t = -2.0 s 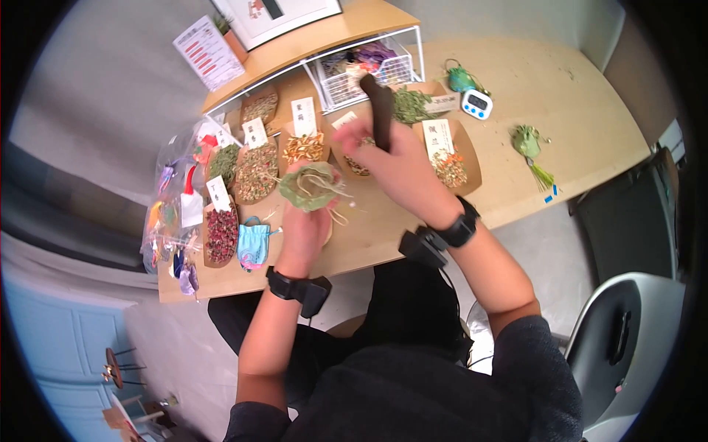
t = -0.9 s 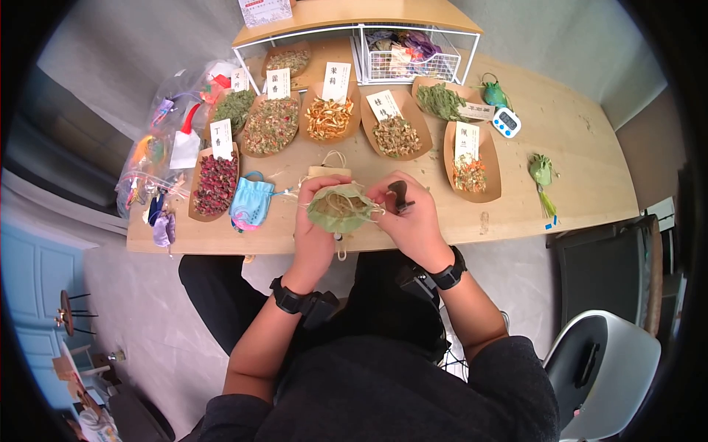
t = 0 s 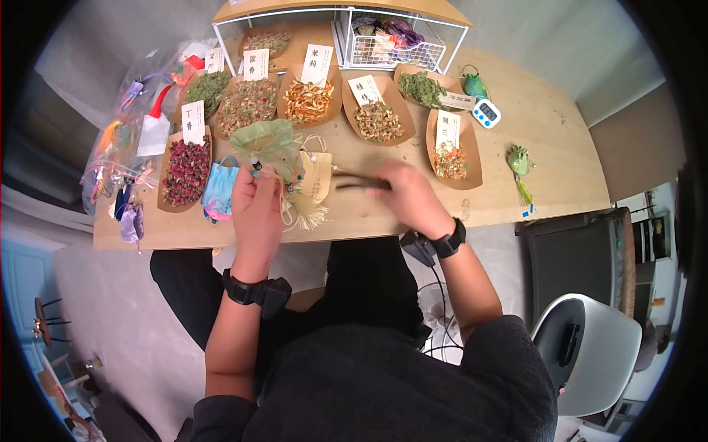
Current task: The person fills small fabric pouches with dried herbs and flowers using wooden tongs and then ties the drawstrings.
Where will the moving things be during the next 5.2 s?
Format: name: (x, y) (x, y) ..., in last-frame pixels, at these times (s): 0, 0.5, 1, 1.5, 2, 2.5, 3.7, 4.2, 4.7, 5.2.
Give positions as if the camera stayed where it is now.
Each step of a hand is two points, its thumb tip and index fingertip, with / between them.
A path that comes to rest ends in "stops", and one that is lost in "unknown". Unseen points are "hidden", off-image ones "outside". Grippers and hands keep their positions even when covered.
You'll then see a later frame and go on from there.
dark wooden tongs: (363, 181) (415, 128) (408, 150) (432, 203) (440, 204) (407, 250) (409, 161) (398, 164) (535, 152) (553, 140)
pale green pouch with cream tassel: (269, 150) (353, 168) (371, 176) (367, 205) (353, 208) (354, 219) (370, 184) (363, 181) (357, 167) (356, 160)
olive green pouch with green tassel: (518, 159) (518, 159) (518, 159) (518, 159) (518, 159) (518, 159) (518, 159) (518, 159) (517, 160) (518, 138)
left hand: (266, 170)/(269, 152) (344, 180)/(348, 167) (367, 183)/(370, 179) (353, 206)/(358, 184) (374, 233)/(372, 175) (377, 233)/(358, 185) (362, 197)/(364, 186) (369, 220)/(366, 192) (370, 209)/(360, 186) (367, 196)/(364, 176)
right hand: (371, 188)/(378, 176) (376, 157)/(375, 148) (379, 175)/(387, 172) (387, 200)/(390, 187) (389, 195)/(388, 188) (374, 227)/(387, 225) (389, 175)/(395, 176) (399, 173)/(407, 167) (523, 157)/(534, 173) (524, 145)/(529, 147)

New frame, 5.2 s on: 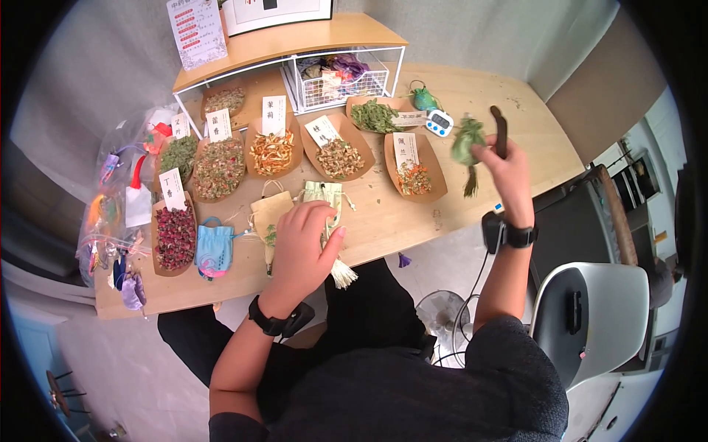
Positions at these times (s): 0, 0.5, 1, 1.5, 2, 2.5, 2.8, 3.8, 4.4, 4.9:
dark wooden tongs: (501, 133) (356, 215) (365, 214) (336, 223) (340, 205) (321, 227) (333, 204) (310, 198) (281, 198) (371, 162)
olive green pouch with green tassel: (468, 141) (336, 222) (323, 221) (321, 231) (314, 225) (315, 226) (314, 222) (311, 233) (292, 240) (311, 224)
left hand: (340, 231)/(333, 214) (322, 223)/(317, 233) (314, 233)/(309, 236) (316, 237)/(312, 235) (313, 233)/(300, 240) (306, 232)/(294, 229) (310, 236)/(298, 213) (302, 228)/(304, 209) (322, 264)/(309, 219) (328, 255)/(318, 216)
right hand: (474, 146)/(480, 146) (340, 232)/(348, 213) (337, 228)/(337, 213) (339, 227)/(339, 212) (337, 223)/(337, 213) (339, 225)/(338, 213) (339, 217)/(344, 207) (313, 208)/(315, 197) (286, 214)/(298, 214) (389, 187)/(376, 183)

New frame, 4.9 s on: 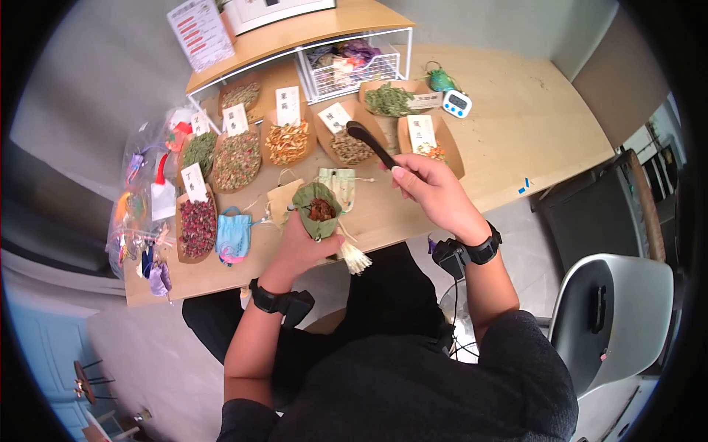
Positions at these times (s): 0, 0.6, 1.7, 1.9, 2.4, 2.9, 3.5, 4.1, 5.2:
dark wooden tongs: (374, 146) (477, 159) (466, 159) (464, 157) (468, 147) (457, 147) (452, 148) (459, 155) (465, 160)
olive green pouch with green tassel: (317, 210) (419, 149) (438, 144) (437, 144) (437, 142) (438, 142) (437, 148) (433, 151) (422, 148)
left hand: (338, 241)/(328, 202) (405, 164)/(412, 133) (419, 134)/(437, 121) (416, 139)/(434, 123) (418, 143)/(433, 126) (418, 137)/(435, 126) (418, 140)/(434, 132) (413, 143)/(432, 132) (399, 145)/(415, 130)
right hand: (393, 171)/(381, 167) (487, 177)/(486, 172) (483, 170)/(479, 180) (476, 163)/(471, 171) (470, 152)/(471, 145) (467, 149)/(464, 153) (459, 149)/(456, 152) (458, 157)/(459, 151) (479, 166)/(480, 160)

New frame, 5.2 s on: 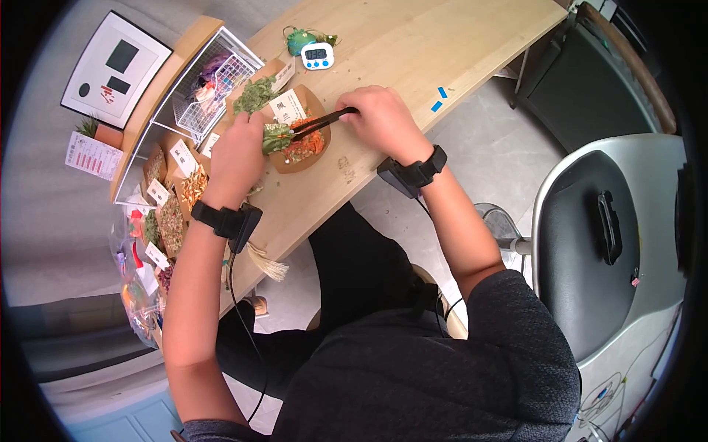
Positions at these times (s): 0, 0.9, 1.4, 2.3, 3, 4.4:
dark wooden tongs: (323, 120) (297, 119) (300, 123) (304, 123) stops
left hand: (251, 151)/(256, 127) (265, 156)/(260, 126) (263, 154)/(261, 127) (260, 144)/(266, 116) stops
right hand: (347, 115)/(343, 108) (314, 123)/(318, 117) (316, 123)/(321, 112) (312, 119)/(319, 124) (311, 128)/(313, 126) (323, 119)/(322, 120)

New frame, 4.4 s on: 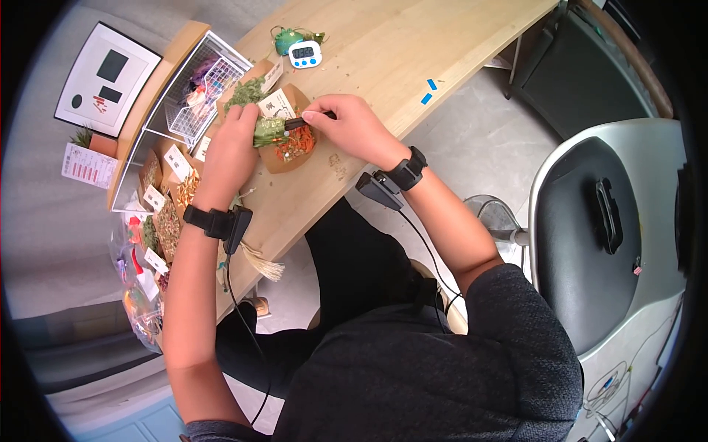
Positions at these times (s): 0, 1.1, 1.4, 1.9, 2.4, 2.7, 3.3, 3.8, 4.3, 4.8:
dark wooden tongs: (297, 123) (298, 121) (325, 105) (308, 90) (292, 154) (264, 176) (312, 27) (294, 5) (275, 17) outside
olive green pouch with green tassel: (269, 131) (265, 132) (243, 137) (233, 174) (241, 202) (255, 197) (315, 88) (329, 86) stops
emerald green pouch: (288, 41) (288, 41) (288, 41) (288, 41) (288, 41) (288, 41) (288, 41) (288, 41) (295, 39) (250, 7)
left hand: (248, 141)/(255, 117) (252, 144)/(245, 132) (251, 151)/(236, 130) (261, 175)/(220, 152) (258, 203)/(210, 182) (269, 220)/(221, 185) (237, 247)/(234, 234) (187, 266)/(185, 258) (189, 282)/(188, 272) (184, 293)/(183, 282)
right hand: (310, 117)/(310, 118) (312, 115)/(313, 114) (348, 103)/(346, 104) (335, 121)/(323, 112) (279, 211)/(278, 180) (250, 213)/(249, 189) (303, 76)/(307, 76) (302, 29)/(313, 24) (286, 34)/(300, 26) outside

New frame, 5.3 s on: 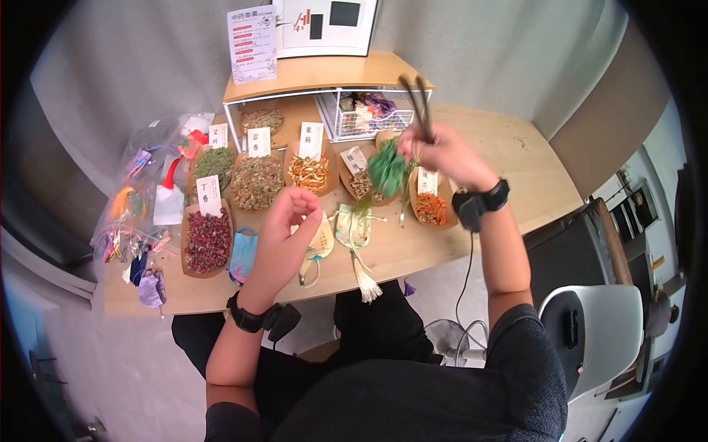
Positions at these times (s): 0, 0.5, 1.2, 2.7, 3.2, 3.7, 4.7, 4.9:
dark wooden tongs: (420, 108) (339, 188) (330, 204) (308, 199) (302, 205) (325, 173) (333, 183) (333, 178)
emerald green pouch: (387, 171) (331, 240) (332, 238) (314, 231) (313, 230) (312, 222) (284, 201) (282, 204)
left hand: (320, 213)/(316, 200) (322, 232)/(319, 223) (318, 230)/(312, 228) (296, 221)/(289, 232) (295, 228)/(287, 226) (313, 244)/(300, 204) (312, 218)/(299, 188) (318, 218)/(297, 184)
right hand: (403, 147)/(402, 151) (329, 216)/(329, 218) (339, 224)/(334, 218) (324, 222)/(326, 208) (329, 221)/(328, 205) (325, 207)/(328, 201) (312, 209)/(310, 209) (306, 210)/(305, 208)

